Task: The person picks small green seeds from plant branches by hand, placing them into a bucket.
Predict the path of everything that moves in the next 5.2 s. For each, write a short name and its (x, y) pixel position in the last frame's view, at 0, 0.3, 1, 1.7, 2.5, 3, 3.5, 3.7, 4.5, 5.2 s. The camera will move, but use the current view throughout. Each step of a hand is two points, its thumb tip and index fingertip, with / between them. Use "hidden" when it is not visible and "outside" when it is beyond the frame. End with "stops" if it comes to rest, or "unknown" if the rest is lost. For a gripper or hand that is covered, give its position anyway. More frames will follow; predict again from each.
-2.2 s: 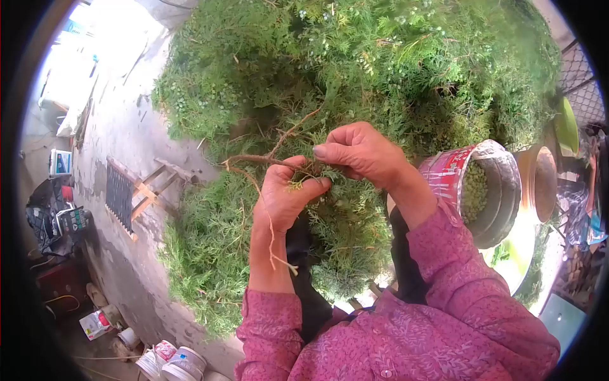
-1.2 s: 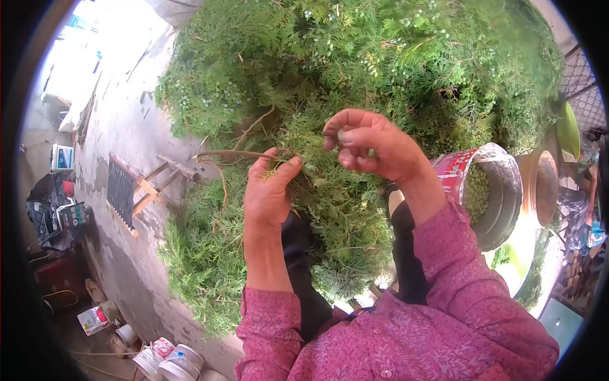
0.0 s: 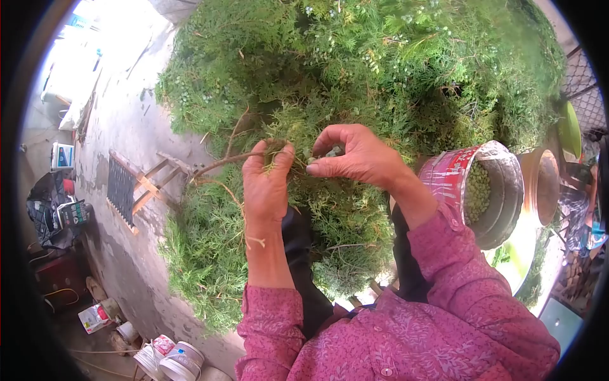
leafy cypress branch: (287, 147) (288, 146) (294, 148) (274, 146) (274, 149) (272, 150) (265, 151) (269, 145) (280, 146) (286, 151)
handful of small green seeds: (335, 151) (334, 148) (341, 144) (348, 139) (341, 152) (338, 152) (341, 134) (341, 138) (334, 145) (376, 129)
left hand: (284, 147)/(276, 139) (293, 148)/(286, 139) (303, 148)/(301, 143) (261, 146)/(255, 138) (259, 145)/(251, 136) (258, 147)/(250, 136) (246, 149)/(238, 137) (264, 152)/(256, 137) (280, 154)/(272, 141) (279, 147)/(275, 141)
right hand: (312, 165)/(318, 157) (314, 161)/(319, 154) (325, 138)/(330, 137) (325, 148)/(321, 140) (319, 165)/(318, 167) (324, 161)/(326, 162) (331, 136)/(321, 137) (319, 148)/(319, 147) (311, 156)/(318, 159) (373, 118)/(366, 110)

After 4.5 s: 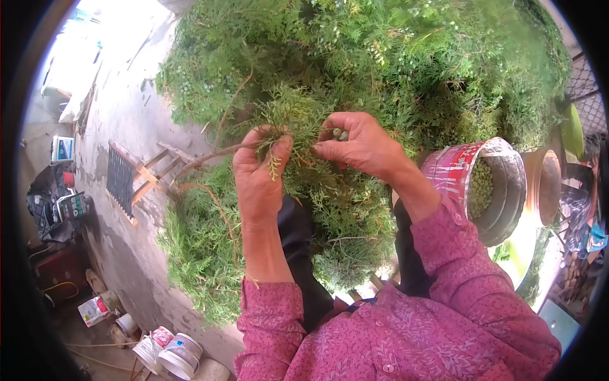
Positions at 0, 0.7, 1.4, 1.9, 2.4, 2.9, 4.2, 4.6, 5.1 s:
leafy cypress branch: (284, 133) (289, 139) (354, 281) (331, 345) (359, 365) outside (335, 374) (323, 380) outside
handful of small green seeds: (340, 134) (384, 119) hidden hidden hidden hidden hidden hidden hidden
left hand: (284, 142)/(276, 129) (283, 135)/(278, 129) (345, 281)/(343, 271) (297, 350)/(303, 338) outside/(338, 373) outside outside/(304, 374) outside outside/(318, 380)
right hand: (316, 145)/(323, 148) (381, 107)/(374, 98) (425, 265)/(421, 255) (507, 223)/(521, 205) (384, 353)/(377, 343) outside/(380, 378) (434, 325)/(443, 318) (421, 377)/(408, 368) (380, 366)/(384, 348)

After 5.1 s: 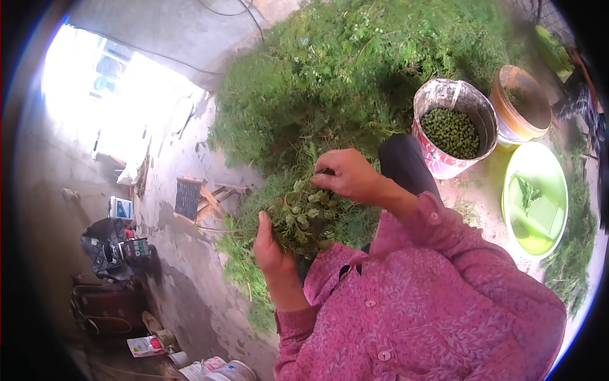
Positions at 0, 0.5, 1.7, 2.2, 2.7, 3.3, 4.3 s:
left hand: (259, 215)/(279, 199) (254, 219)/(271, 207) (279, 211)/(275, 201) (262, 215)/(266, 205) (266, 212)/(270, 202) (257, 212)/(268, 200) (268, 216)/(282, 204)
right hand: (316, 179)/(321, 173) (314, 183)/(310, 184) (303, 190)/(305, 181) (331, 151)/(328, 154) (313, 200)/(307, 190) (447, 118)/(453, 106) (329, 204)/(313, 189)

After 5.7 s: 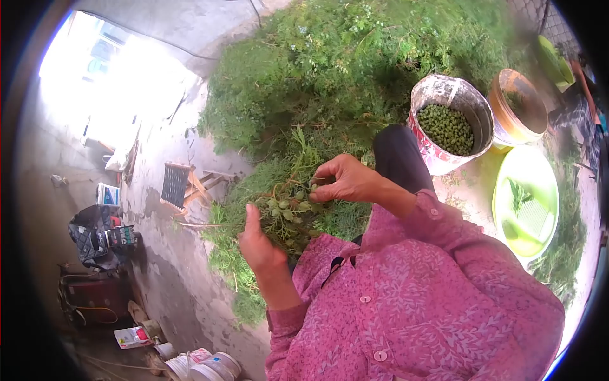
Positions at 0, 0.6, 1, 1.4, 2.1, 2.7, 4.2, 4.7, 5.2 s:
leafy cypress branch: (287, 204) (278, 206) (279, 211) (261, 212) (278, 199) (288, 205) (278, 206) (282, 205) (294, 197)
left hand: (247, 206)/(261, 192) (232, 211)/(243, 197) (238, 212)/(252, 197) (218, 219)/(239, 200) (246, 202)/(265, 193) (258, 207)/(276, 197) (242, 204)/(258, 195) (254, 200)/(273, 190) (270, 192)/(290, 188)
right hand: (313, 192)/(315, 187) (323, 175)/(318, 175) (313, 199)/(311, 200) (367, 126)/(365, 124) (307, 207)/(294, 190) (312, 196)/(305, 191) (330, 170)/(326, 173) (307, 206)/(303, 194) (327, 166)/(335, 179)

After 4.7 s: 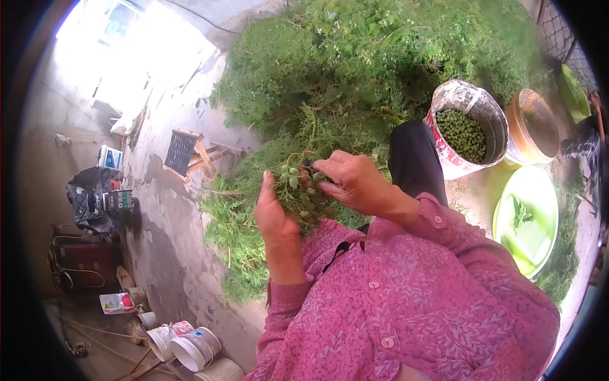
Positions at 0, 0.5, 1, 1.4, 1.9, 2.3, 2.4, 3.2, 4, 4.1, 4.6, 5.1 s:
leafy cypress branch: (297, 181) (311, 174) (306, 176) (298, 175) (297, 176) (303, 179) (303, 181) (249, 187) (284, 174) (282, 173) (285, 169) (288, 168)
handful of small green seeds: hidden hidden hidden hidden hidden (341, 158) (343, 157) (378, 169) hidden hidden hidden hidden
left hand: (267, 173)/(288, 165) (287, 166)/(308, 164) (283, 166)/(298, 163) (285, 169)/(292, 164) (295, 173)/(297, 165) (293, 176)/(307, 170) (296, 176)/(310, 172) (212, 180)/(227, 170) (258, 167)/(277, 154) (259, 170)/(279, 155) (266, 169)/(289, 155) (306, 172)/(301, 165)
right hand: (323, 186)/(321, 172) (352, 147)/(358, 161) (459, 122)/(469, 110) (319, 190)/(321, 166) (318, 177)/(323, 159) (342, 150)/(336, 150) (341, 148)/(335, 149) (375, 161)/(368, 164) (319, 192)/(316, 176) (309, 187)/(310, 173) (313, 184)/(316, 174) (319, 182)/(317, 174)

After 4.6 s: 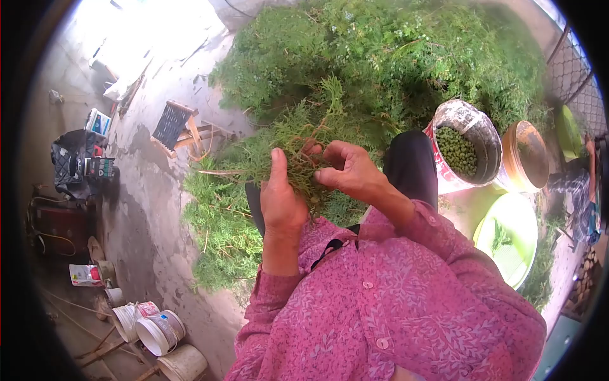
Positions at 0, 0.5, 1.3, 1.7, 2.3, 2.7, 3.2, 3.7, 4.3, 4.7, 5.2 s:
leafy cypress branch: (293, 154) (296, 153) (275, 169) (285, 171) (312, 167) (310, 167) (312, 165) (305, 168) (316, 165) (300, 165) (306, 169)
left hand: (275, 150)/(300, 140) (314, 160)/(310, 153) (261, 151)/(265, 151) (257, 145)/(266, 148) (330, 164)/(322, 152) (329, 172)/(325, 161) (330, 163)/(328, 158) (315, 167)/(315, 162) (341, 174)/(337, 168) (301, 162)/(298, 165) (292, 152)/(293, 156)
right hand: (320, 174)/(322, 164) (327, 173)/(324, 165) (350, 158)/(350, 153) (345, 152)/(335, 150) (336, 177)/(327, 161) (341, 176)/(331, 161) (341, 170)/(333, 153) (356, 160)/(345, 153) (343, 187)/(339, 184) (390, 142)/(379, 130) (391, 160)/(388, 145)

